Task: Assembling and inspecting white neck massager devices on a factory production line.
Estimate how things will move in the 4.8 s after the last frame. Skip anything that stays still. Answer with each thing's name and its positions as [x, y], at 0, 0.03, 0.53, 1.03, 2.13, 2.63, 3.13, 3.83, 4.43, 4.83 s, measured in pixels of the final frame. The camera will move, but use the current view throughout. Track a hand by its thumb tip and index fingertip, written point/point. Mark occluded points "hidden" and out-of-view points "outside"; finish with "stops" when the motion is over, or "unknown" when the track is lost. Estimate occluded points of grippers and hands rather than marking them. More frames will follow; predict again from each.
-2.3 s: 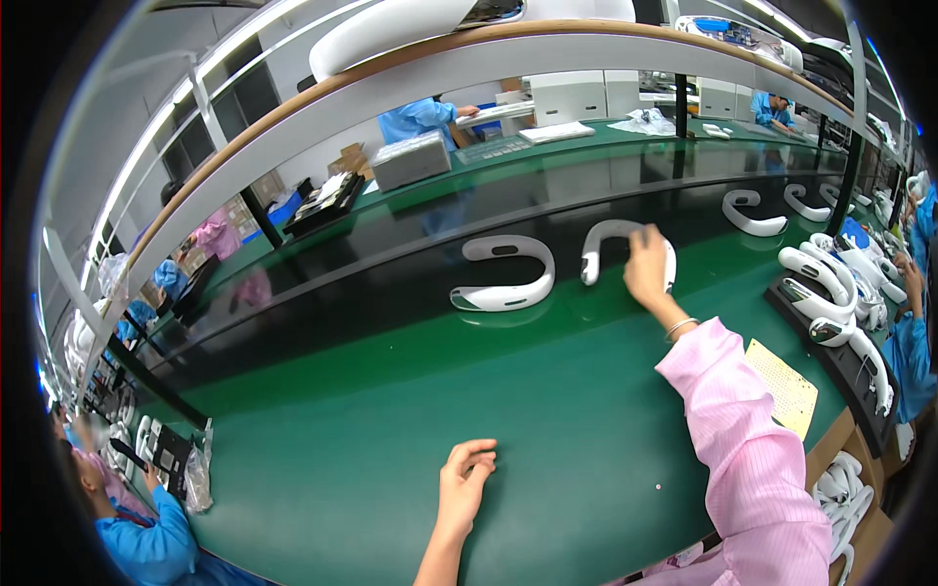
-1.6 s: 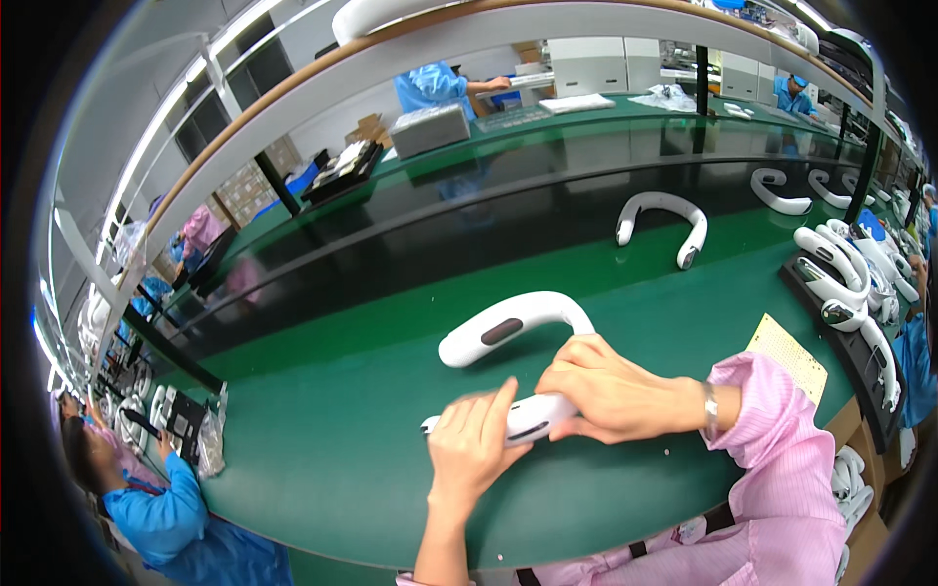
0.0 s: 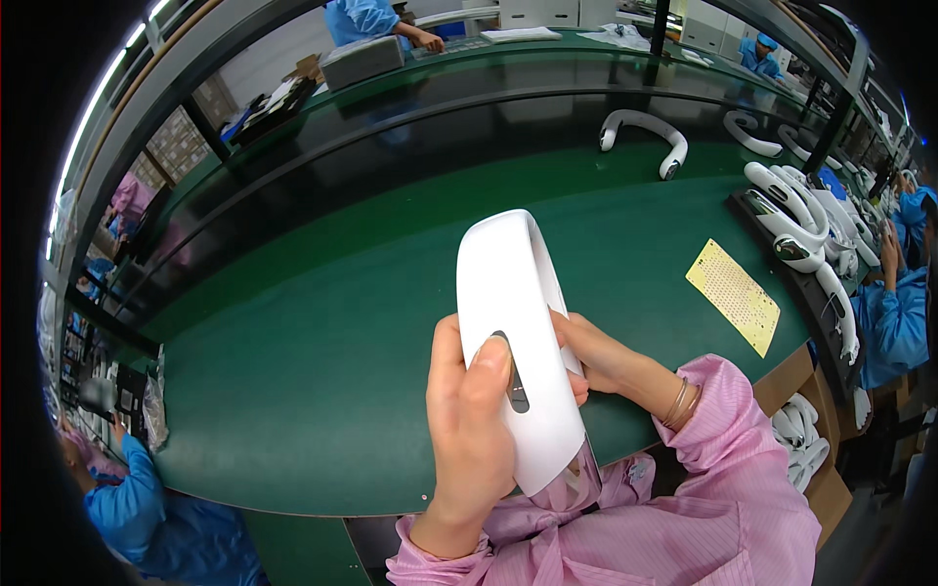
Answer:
white U-shaped neck massager: [506, 293] [506, 292] [529, 275] [426, 362] [603, 200] [554, 350] [537, 344] [409, 297] [329, 180] [304, 200]
left hand: [486, 342]/[507, 323] [490, 343]/[505, 323] [480, 395]/[502, 353] [425, 358]/[412, 335] [473, 434]/[398, 371] [369, 332]/[427, 343] [387, 334]/[424, 321] [429, 330]/[427, 328] [391, 289]/[376, 275] [433, 258]/[435, 256]
right hand: [538, 304]/[519, 339] [538, 305]/[519, 340] [556, 290]/[541, 301] [587, 431]/[541, 317] [610, 334]/[618, 280] [587, 251]/[543, 280] [545, 293]/[557, 270] [519, 435]/[498, 396] [463, 262]/[447, 240] [449, 254]/[442, 236]

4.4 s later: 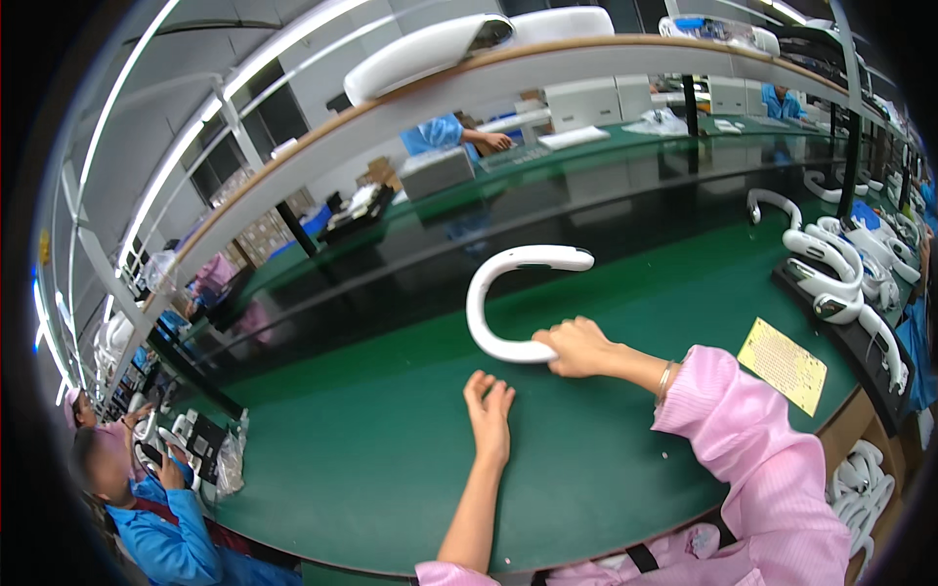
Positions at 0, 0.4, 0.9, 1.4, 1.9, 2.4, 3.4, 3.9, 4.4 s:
white U-shaped neck massager: [478, 308] [602, 274] stops
left hand: [496, 385]/[482, 373] [530, 360]/[532, 357] stops

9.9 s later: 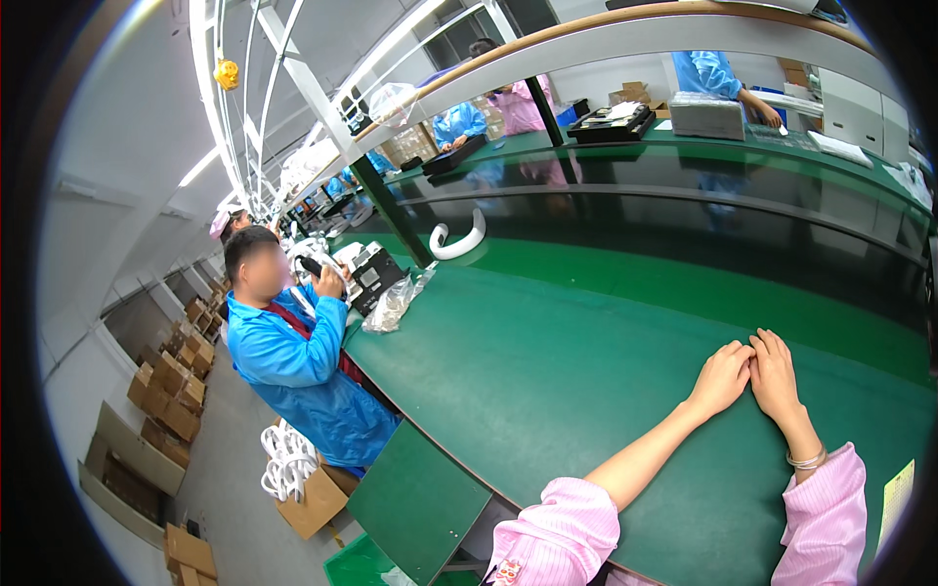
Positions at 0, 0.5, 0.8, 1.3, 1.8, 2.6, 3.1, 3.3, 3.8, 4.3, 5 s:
white U-shaped neck massager: [462, 246] [462, 246] [462, 246] [462, 246] [462, 246] [462, 246] [462, 246] [462, 246] [462, 246] [462, 246] [578, 251]
left hand: [746, 361]/[750, 355] [746, 361]/[750, 355] [746, 361]/[751, 354] [746, 367]/[752, 360] [746, 367]/[753, 359] [754, 405]/[754, 395] [758, 411]/[754, 406] [757, 409]/[752, 404] [754, 401]/[749, 399] [746, 383]/[751, 382] [579, 274]/[563, 252]
right hand: [757, 360]/[757, 339] [757, 360]/[757, 339] [757, 362]/[757, 339] [758, 364]/[757, 341] [757, 367]/[757, 337] [729, 415]/[719, 390] [735, 418]/[724, 400] [737, 415]/[725, 396] [734, 412]/[721, 388] [743, 399]/[731, 380] [737, 406]/[725, 388]

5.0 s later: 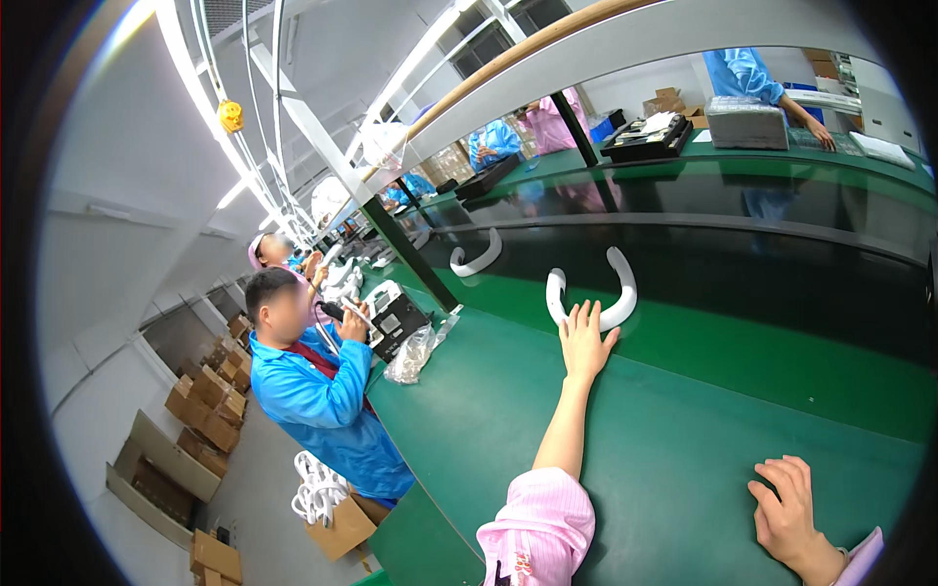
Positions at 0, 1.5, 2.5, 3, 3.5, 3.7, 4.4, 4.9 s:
white U-shaped neck massager: [601, 319] [685, 536] outside hidden hidden hidden hidden hidden
left hand: [611, 327]/[593, 302] [665, 494]/[659, 476] [709, 567]/[741, 499] [695, 548]/[740, 478] [712, 579]/[760, 500] outside/[760, 505] [711, 510]/[759, 491] [718, 475]/[755, 473]
right hand: [767, 504]/[756, 489] [759, 514]/[764, 491] outside/[727, 582] outside [831, 537]/[817, 518] [818, 536]/[805, 514] unknown

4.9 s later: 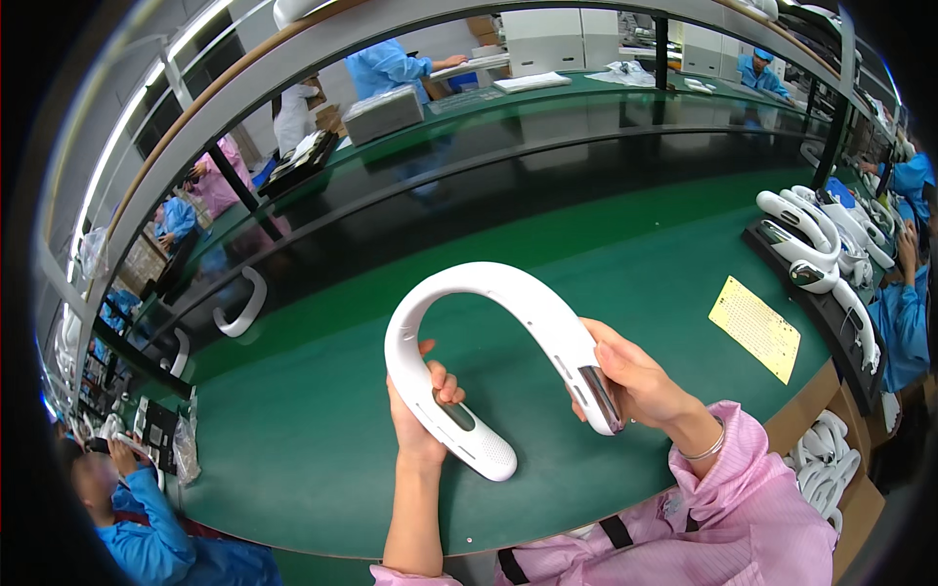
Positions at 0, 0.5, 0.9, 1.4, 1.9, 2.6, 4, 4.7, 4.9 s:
white U-shaped neck massager: [476, 278] [534, 324] [533, 314] [494, 356] [490, 351] [491, 390] [522, 439] [506, 219] [506, 219]
left hand: [399, 360]/[429, 342] [417, 362]/[468, 381] [422, 364]/[471, 382] [425, 393]/[503, 353] [474, 408]/[499, 352] [494, 369]/[512, 350] [405, 360]/[465, 374] [389, 306]/[381, 299] [364, 284]/[344, 271]
right hand: [598, 344]/[560, 332] [623, 333]/[580, 346] [617, 313]/[580, 333] [562, 347]/[532, 376] [566, 340]/[540, 364] [557, 450]/[518, 359] [624, 300]/[578, 329] [519, 293]/[519, 275] [510, 320]/[507, 296]

